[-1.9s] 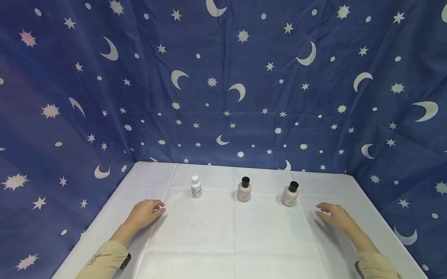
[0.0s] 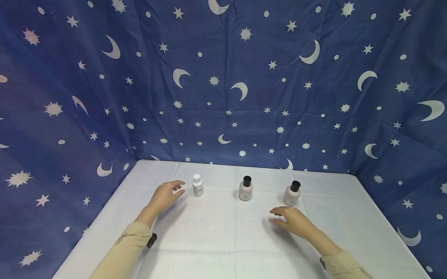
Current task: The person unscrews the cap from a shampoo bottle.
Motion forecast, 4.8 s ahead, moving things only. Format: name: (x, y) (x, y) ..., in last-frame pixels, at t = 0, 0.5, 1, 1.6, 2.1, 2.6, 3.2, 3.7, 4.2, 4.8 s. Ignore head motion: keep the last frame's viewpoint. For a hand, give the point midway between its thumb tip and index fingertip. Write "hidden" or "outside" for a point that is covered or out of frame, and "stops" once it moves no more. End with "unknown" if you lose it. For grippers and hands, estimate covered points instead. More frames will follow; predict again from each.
small white shampoo bottle: (198, 188) (198, 188) (198, 188) (198, 188) (198, 188) (198, 188) (198, 186) (200, 186) (202, 193) (208, 196)
white bottle cap: (196, 177) (196, 177) (196, 177) (196, 177) (196, 177) (196, 177) (197, 177) (198, 178) (200, 182) (206, 184)
left hand: (184, 187) (190, 181) (196, 174) (199, 177) (198, 178) (198, 178) (198, 178) (200, 178) (202, 182) (208, 185)
right hand: (271, 217) (252, 217) (229, 212) (215, 208) (208, 198) (205, 188) (196, 187) (198, 187) (200, 191) (205, 195)

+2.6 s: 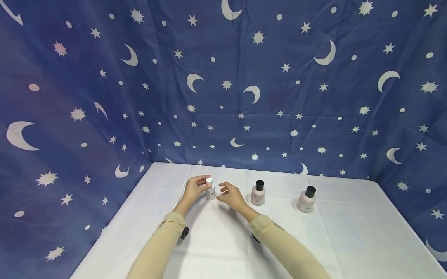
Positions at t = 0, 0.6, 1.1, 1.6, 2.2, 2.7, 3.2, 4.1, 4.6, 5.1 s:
small white shampoo bottle: (211, 192) (211, 188) (213, 189) (214, 196) (220, 199) (234, 205) (241, 212) (255, 210) (253, 201) (251, 197)
white bottle cap: (210, 181) (209, 180) (211, 180) (213, 185) (218, 187) (229, 193) (239, 199) (250, 194) (249, 185) (247, 181)
left hand: (210, 181) (210, 181) (212, 181) (214, 185) (220, 188) (231, 194) (241, 200) (253, 194) (253, 186) (251, 185)
right hand: (217, 191) (208, 189) (210, 190) (212, 194) (217, 198) (229, 204) (238, 209) (249, 205) (248, 196) (245, 194)

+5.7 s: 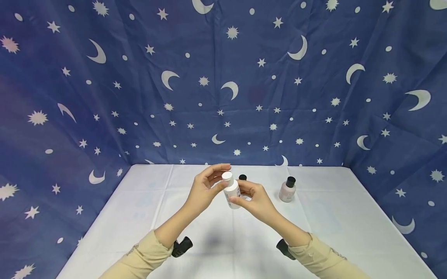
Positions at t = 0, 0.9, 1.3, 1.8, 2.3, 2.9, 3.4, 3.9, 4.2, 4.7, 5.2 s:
small white shampoo bottle: (233, 195) (232, 198) (230, 195) (230, 194) (231, 197) (232, 199) (231, 200) (229, 203) (230, 204) stops
white bottle cap: (227, 177) (227, 183) (225, 178) (225, 174) (228, 180) (227, 180) (226, 181) (225, 186) stops
left hand: (230, 174) (231, 184) (229, 182) (232, 169) (230, 176) (230, 181) (225, 174) (226, 179) (227, 182) (226, 185) (228, 187)
right hand: (228, 191) (227, 194) (226, 192) (226, 190) (228, 193) (227, 196) (227, 197) (226, 199) (227, 200) stops

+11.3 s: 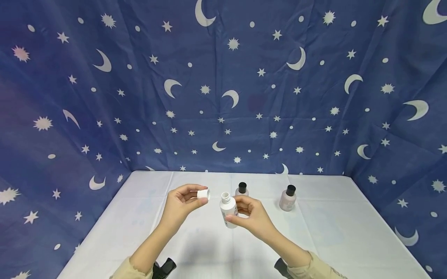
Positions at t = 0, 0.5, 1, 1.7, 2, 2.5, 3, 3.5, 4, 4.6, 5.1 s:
small white shampoo bottle: (229, 211) (227, 211) (220, 210) (206, 213) (200, 211) (196, 207) (190, 199) stops
white bottle cap: (203, 195) (201, 197) (193, 203) (181, 221) (179, 230) (180, 236) (189, 238) stops
left hand: (206, 195) (202, 197) (194, 202) (184, 221) (182, 230) (183, 236) (191, 238) (191, 241) stops
right hand: (226, 209) (222, 211) (216, 209) (202, 212) (196, 210) (193, 206) (188, 198) (189, 196) (191, 197) (192, 197) (199, 200)

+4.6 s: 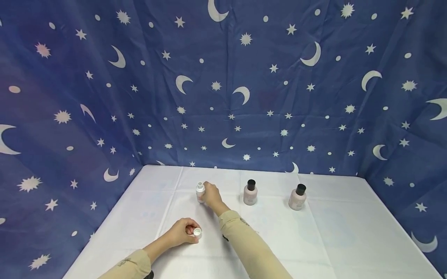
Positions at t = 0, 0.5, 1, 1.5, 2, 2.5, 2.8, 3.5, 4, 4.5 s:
left hand: (199, 236) (198, 236) (198, 236) (196, 239) (190, 231) (198, 216) (209, 209) (234, 193) (243, 183) (250, 177)
right hand: (201, 193) (208, 195) (212, 199) (219, 207) (229, 210) (240, 210) (245, 213) (258, 211) (259, 207) (258, 198)

